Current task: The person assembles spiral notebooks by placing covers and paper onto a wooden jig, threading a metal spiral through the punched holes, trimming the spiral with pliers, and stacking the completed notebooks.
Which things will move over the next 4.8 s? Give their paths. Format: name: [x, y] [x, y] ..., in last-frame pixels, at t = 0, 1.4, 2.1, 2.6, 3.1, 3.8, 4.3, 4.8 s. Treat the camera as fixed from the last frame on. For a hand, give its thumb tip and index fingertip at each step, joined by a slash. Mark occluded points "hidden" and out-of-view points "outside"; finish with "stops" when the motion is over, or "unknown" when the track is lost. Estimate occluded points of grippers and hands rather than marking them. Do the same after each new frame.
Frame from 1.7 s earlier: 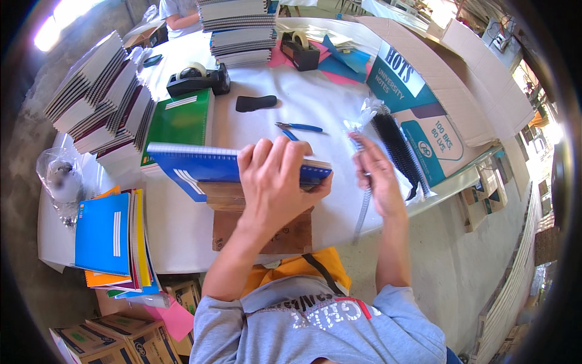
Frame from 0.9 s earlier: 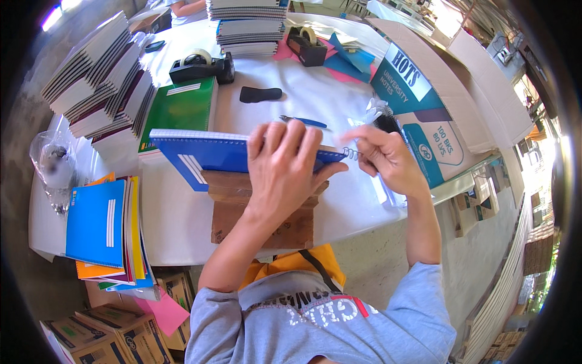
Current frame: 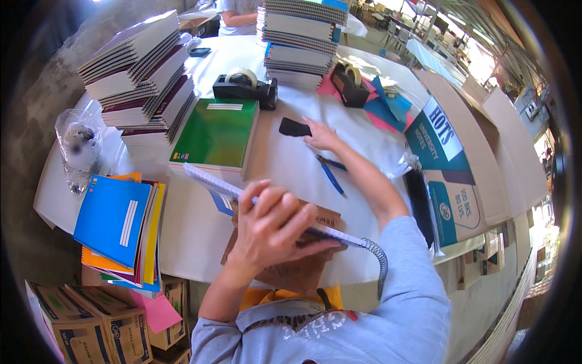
dark blue notebook: [250, 202] [250, 204] [280, 206] [280, 206] [278, 197] [280, 198] [192, 124] [239, 200]
blue-handled pliers: [329, 168] [329, 168] [329, 168] [329, 168] [329, 168] [329, 168] [325, 165] [349, 256]
black rubber pad: [296, 128] [350, 209] [331, 154] [299, 185] [253, 159] [330, 120] [377, 155] [377, 155]
black spiral coil: [380, 257] [388, 241] [371, 199] [338, 209] [304, 178] [284, 183] [172, 101] [297, 210]
left hand: [330, 237]/[307, 218] [352, 235]/[319, 173] [296, 197]/[251, 171] [280, 187]/[236, 159] [257, 178]/[213, 151] [232, 168]/[219, 164] [138, 152]/[124, 146] [283, 242]/[292, 232]
right hand: [307, 140]/[304, 119] [351, 197]/[343, 199] [344, 145]/[334, 143] [321, 160]/[309, 142] [280, 157]/[261, 147] [347, 125]/[340, 116] [320, 173]/[337, 154] [348, 248]/[355, 216]

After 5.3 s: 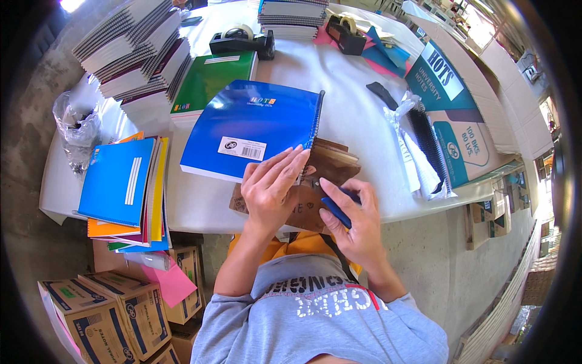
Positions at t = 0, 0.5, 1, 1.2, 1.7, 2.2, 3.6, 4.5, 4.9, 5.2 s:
dark blue notebook: [255, 127] [260, 128] [245, 92] [98, 138] [115, 180] stops
green notebook: [211, 80] [211, 80] [211, 80] [211, 80] [211, 80] [217, 85] [244, 69] [239, 107] [274, 166] [292, 174]
blue-handled pliers: [335, 202] [330, 202] [352, 200] [390, 145] [347, 119] hidden hidden hidden [351, 121] [351, 121]
black spiral coil: [315, 129] [317, 128] [219, 79] [58, 191] [102, 216] stops
left hand: [284, 176]/[306, 151] [287, 177]/[306, 149] [184, 144]/[173, 134] [88, 221]/[82, 221] [150, 172]/[131, 166] [194, 107]/[182, 107] [185, 99]/[188, 98] [172, 129]/[131, 96] [232, 172]/[213, 151] [245, 180]/[226, 160]
right hand: [323, 214]/[324, 184] [320, 212]/[323, 183] [368, 215]/[356, 178] [409, 148]/[395, 127] [348, 126]/[352, 114] [251, 80]/[254, 88] [279, 66]/[279, 61] [310, 65]/[263, 39] [362, 177]/[367, 129] [344, 196]/[356, 175]

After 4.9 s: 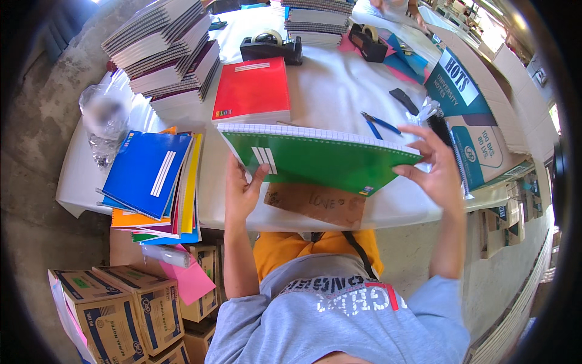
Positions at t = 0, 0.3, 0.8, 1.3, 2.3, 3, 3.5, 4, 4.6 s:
green notebook: [318, 158] [335, 169] [348, 69] [321, 126] [394, 81] [383, 84] [375, 85] [351, 93] [359, 103]
black rubber pad: [404, 100] [404, 100] [404, 100] [404, 100] [404, 100] [404, 100] [404, 100] [407, 95] [420, 150]
black spiral coil: hidden hidden hidden hidden [429, 132] [424, 142] [426, 156] [423, 176] [434, 184]
left hand: [270, 166]/[252, 145] [281, 176]/[264, 155] [270, 119]/[260, 105] [264, 158]/[255, 134] [402, 140]/[381, 118] [407, 149]/[387, 123] [384, 144]/[358, 123] [378, 166]/[354, 142] [390, 156]/[355, 133]
right hand: [395, 173]/[399, 129] [374, 194]/[385, 175] [392, 105]/[403, 90] [431, 127]/[431, 119] [432, 139]/[423, 124] [423, 139]/[411, 135] [416, 146]/[404, 137] [408, 104]/[412, 96] [427, 152]/[417, 141]

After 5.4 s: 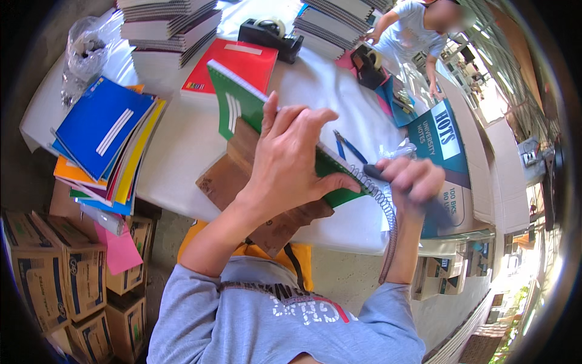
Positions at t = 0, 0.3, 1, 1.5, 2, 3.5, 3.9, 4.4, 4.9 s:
green notebook: [268, 132] [269, 130] [305, 143] [308, 146] [300, 142] [274, 111] [270, 70] [278, 132] [284, 136]
blue-handled pliers: [346, 147] [346, 147] [346, 147] [346, 147] [346, 147] [346, 147] [345, 145] [358, 247] [336, 244]
black rubber pad: [405, 187] [366, 168] [336, 111] [357, 92] [339, 75] [341, 114] stops
black spiral coil: [389, 214] [392, 217] [380, 177] [349, 154] [327, 132] [299, 74] [302, 11] [335, 174] [347, 172]
left hand: [355, 188]/[333, 115] [354, 189]/[337, 105] [312, 139]/[277, 91] [304, 129]/[269, 85] [288, 114]/[251, 68] [200, 61]/[196, 64] [137, 14]/[132, 30] [297, 194]/[305, 179] [281, 203]/[318, 183]
right hand: [387, 173]/[378, 167] [368, 152]/[363, 144] [358, 123]/[350, 107] [338, 108]/[322, 93] [315, 101]/[303, 81] [361, 159]/[372, 143] [343, 155]/[357, 142] [337, 249]/[354, 212] [303, 246]/[318, 217]

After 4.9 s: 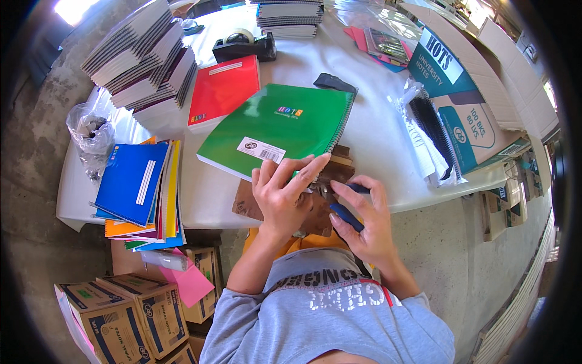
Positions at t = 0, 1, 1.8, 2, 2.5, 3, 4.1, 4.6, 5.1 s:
green notebook: [277, 127] [274, 131] [126, 186] stops
red notebook: [224, 88] [224, 88] [224, 88] [224, 88] [224, 88] [230, 91] [224, 89] [243, 82] [241, 87]
blue-handled pliers: [342, 202] [329, 222] [360, 123] [370, 129] [370, 129] hidden hidden hidden hidden
black spiral coil: [338, 134] [331, 140] [117, 221] stops
wooden jig: [300, 198] [300, 198] [300, 198] [300, 198] [310, 156] [317, 160] stops
left hand: [302, 186]/[323, 155] [300, 177]/[310, 164] [142, 208]/[129, 217] [238, 177]/[192, 159] [275, 159]/[227, 143] [213, 115]/[202, 118] [225, 120]/[209, 117] [229, 117]/[215, 116] [216, 110]/[206, 113]
right hand: [335, 218]/[336, 185] [344, 228]/[322, 211] [370, 128]/[374, 113] [348, 114]/[351, 102] [259, 86]/[267, 95] [264, 84]/[264, 92] [246, 95]/[248, 79] [271, 86]/[268, 79] [263, 77]/[259, 76]

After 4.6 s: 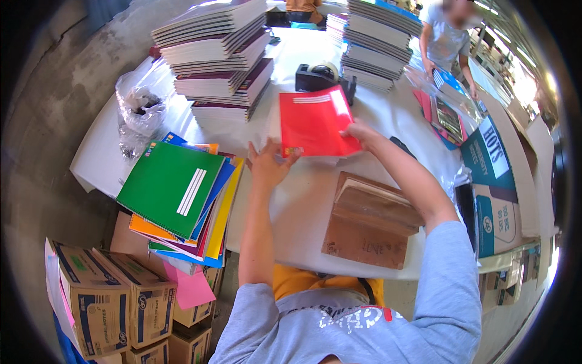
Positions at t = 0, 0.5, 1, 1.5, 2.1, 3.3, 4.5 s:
red notebook: [316, 122] [311, 125] [324, 92] [325, 114] [385, 205] [381, 216] [351, 181]
yellow notebook cover: hidden hidden [269, 82] [270, 122] [292, 120] stops
left hand: [296, 154]/[279, 146] [279, 139]/[266, 137] [282, 114]/[280, 112] [272, 119]/[253, 136] [313, 188]/[286, 121] [313, 228]/[309, 213] [287, 198]/[276, 179]
right hand: [338, 132]/[335, 122] [334, 121]/[329, 118] [364, 97]/[356, 81] [349, 111]/[347, 105] [427, 175]/[408, 148] [402, 243]/[415, 228] [441, 211]/[443, 185]

